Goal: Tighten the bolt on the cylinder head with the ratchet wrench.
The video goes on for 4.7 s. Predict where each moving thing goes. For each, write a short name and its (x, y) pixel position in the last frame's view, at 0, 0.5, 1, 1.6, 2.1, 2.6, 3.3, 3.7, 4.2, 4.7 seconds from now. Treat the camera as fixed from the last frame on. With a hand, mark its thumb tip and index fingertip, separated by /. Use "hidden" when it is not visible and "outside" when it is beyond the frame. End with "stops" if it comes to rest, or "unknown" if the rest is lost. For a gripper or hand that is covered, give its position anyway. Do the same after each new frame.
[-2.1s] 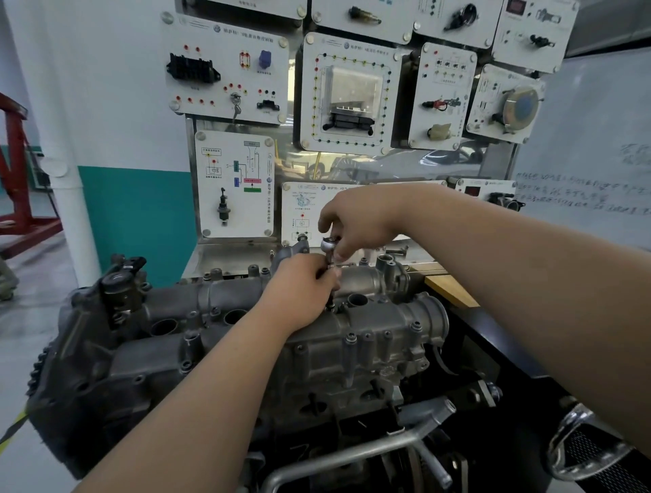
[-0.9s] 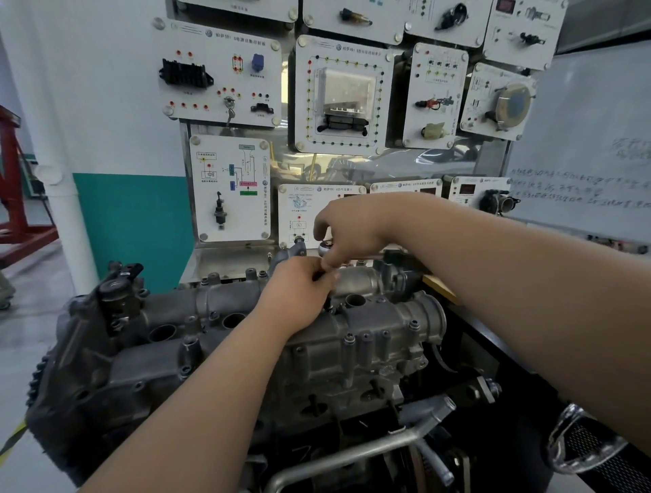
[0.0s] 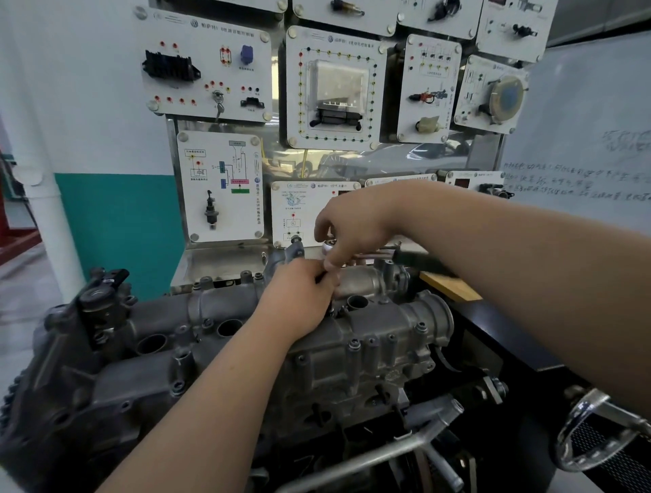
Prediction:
ratchet wrench with dark green handle: (364, 254) (356, 247) (324, 250) (364, 252) (348, 278) (323, 289) (325, 253) (332, 250) (316, 255) (359, 272)
left hand: (332, 266)/(328, 285) (335, 266)/(334, 283) (332, 267)/(338, 279) (335, 270)/(331, 284) (328, 269)/(328, 279) (325, 268)/(321, 277) (335, 275)/(334, 288) (336, 279)/(333, 290) (331, 273)/(333, 285) (330, 268)/(329, 280)
right hand: (320, 265)/(327, 247) (328, 264)/(324, 235) (323, 264)/(312, 231) (315, 259)/(347, 250) (302, 254)/(350, 255) (300, 253)/(346, 256) (326, 259)/(339, 249) (331, 262)/(346, 245) (311, 265)/(328, 253) (309, 251)/(349, 256)

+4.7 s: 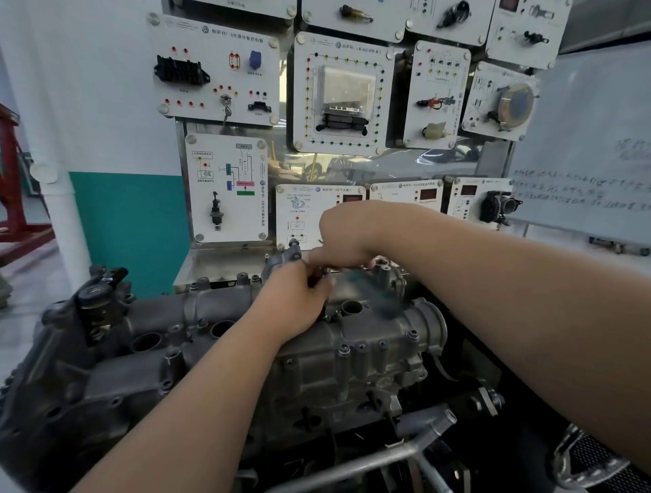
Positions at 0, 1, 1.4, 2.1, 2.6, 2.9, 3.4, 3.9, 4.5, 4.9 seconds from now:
ratchet wrench with dark green handle: (354, 278) (356, 287) (317, 259) (267, 236) (246, 264) (310, 284) (202, 278) (192, 257) (259, 267) (261, 281)
left hand: (325, 273)/(323, 285) (323, 274)/(318, 285) (331, 278)/(320, 291) (285, 255)/(268, 277) (264, 285)/(253, 298) (264, 288)/(258, 299) (265, 283)/(265, 297) (116, 269)/(123, 270) (266, 252)/(259, 248) (260, 264)/(240, 263)
right hand: (304, 255)/(344, 261) (301, 271)/(308, 249) (306, 276)/(319, 253) (254, 238)/(274, 231) (229, 263)/(263, 254) (237, 260)/(271, 265) (248, 241)/(249, 278) (247, 275)/(255, 285) (241, 278)/(260, 283) (247, 275)/(266, 286)

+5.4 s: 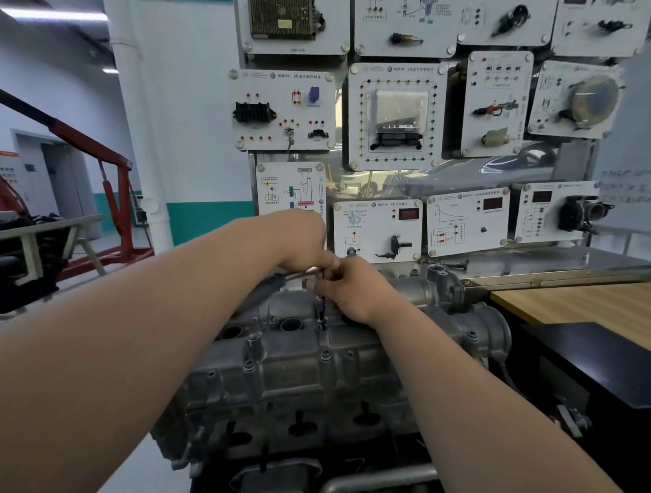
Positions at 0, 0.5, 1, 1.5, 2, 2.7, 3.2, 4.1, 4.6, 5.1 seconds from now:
ratchet wrench with dark green handle: (287, 278) (292, 276) (286, 287) (315, 291) (297, 289) (323, 266) (320, 266) (317, 266) (274, 274) (319, 276)
left hand: (336, 259)/(307, 264) (340, 268)/(313, 271) (337, 266)/(303, 266) (341, 266)/(308, 269) (336, 267)/(305, 267) (324, 268)/(325, 261) (323, 267)/(316, 263) (318, 271)/(317, 260) (321, 269)/(309, 263) (330, 269)/(313, 268)
right hand: (309, 281)/(328, 291) (313, 279)/(329, 292) (310, 286)/(327, 295) (314, 285)/(326, 296) (313, 286)/(328, 295) (311, 284)/(316, 295) (313, 283)/(328, 296) (311, 288)/(321, 303) (310, 288)/(323, 302) (313, 286)/(315, 295)

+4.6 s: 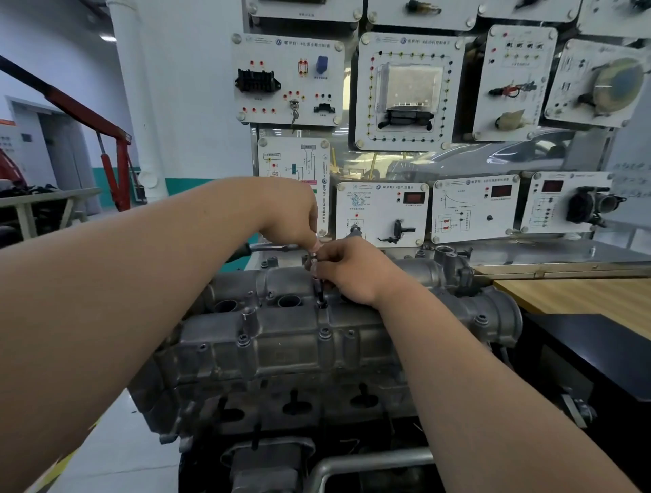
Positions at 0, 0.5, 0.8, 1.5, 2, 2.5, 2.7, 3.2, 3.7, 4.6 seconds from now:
ratchet wrench with dark green handle: (273, 247) (320, 251) (284, 249) (282, 255) (278, 251) (321, 256) (307, 267) (323, 245) (271, 261) (270, 268)
left hand: (322, 244)/(310, 237) (333, 244)/(314, 243) (334, 247)/(312, 240) (336, 239)/(306, 238) (325, 240)/(303, 240) (331, 250)/(322, 241) (348, 232)/(310, 236) (320, 249)/(325, 241) (329, 250)/(305, 246) (328, 251)/(316, 242)
right hand: (310, 264)/(323, 279) (314, 261)/(316, 271) (309, 263)/(320, 275) (310, 266)/(325, 276) (313, 267)/(324, 279) (308, 268)/(322, 275) (315, 264)/(325, 273) (316, 268)/(316, 281) (310, 265)/(310, 274) (311, 264)/(312, 271)

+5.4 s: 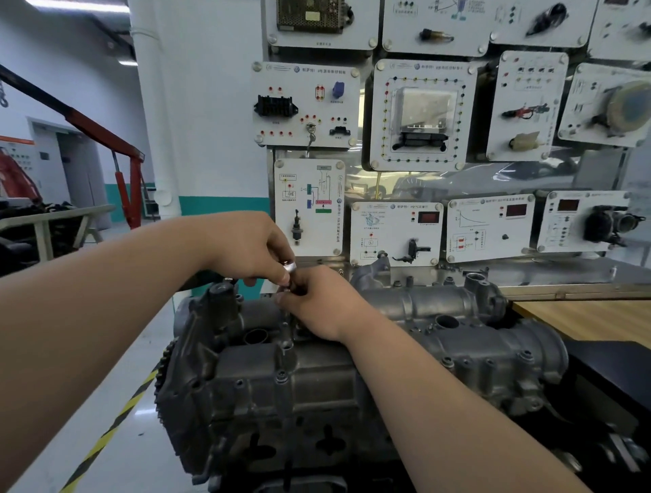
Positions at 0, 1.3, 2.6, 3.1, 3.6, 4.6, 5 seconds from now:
ratchet wrench with dark green handle: (285, 268) (285, 274) (287, 305) (254, 297) (263, 294) (266, 305) (265, 300)
left hand: (292, 280)/(297, 270) (286, 285)/(292, 267) (312, 272)/(278, 267) (305, 276)/(276, 271) (307, 273)/(280, 271) (312, 273)/(278, 273) (305, 268)/(265, 278)

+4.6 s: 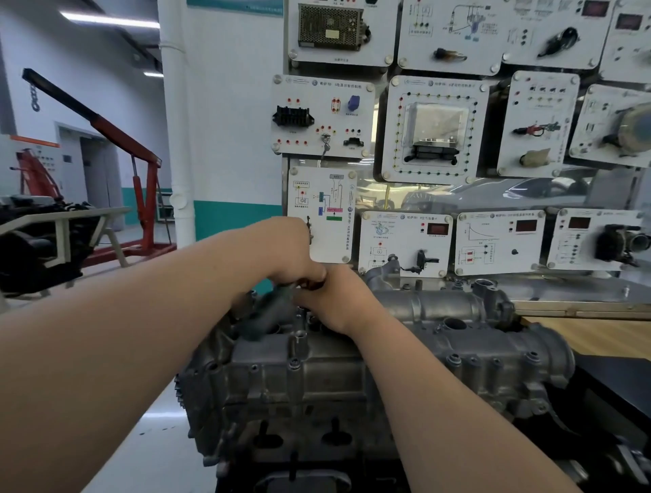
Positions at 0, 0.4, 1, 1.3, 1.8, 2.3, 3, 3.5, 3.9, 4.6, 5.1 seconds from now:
ratchet wrench with dark green handle: (281, 298) (280, 293) (266, 290) (304, 274) (295, 271) (253, 276) (301, 273) (300, 272) (254, 274) (246, 284) (294, 273)
left hand: (325, 270)/(294, 267) (319, 264)/(281, 271) (316, 268)/(288, 267) (307, 282)/(312, 268) (299, 281)/(309, 267) (314, 281)/(309, 270) (307, 281)/(313, 269) (306, 283)/(312, 269) (310, 285)/(311, 273) (307, 282)/(296, 272) (295, 286)/(294, 271)

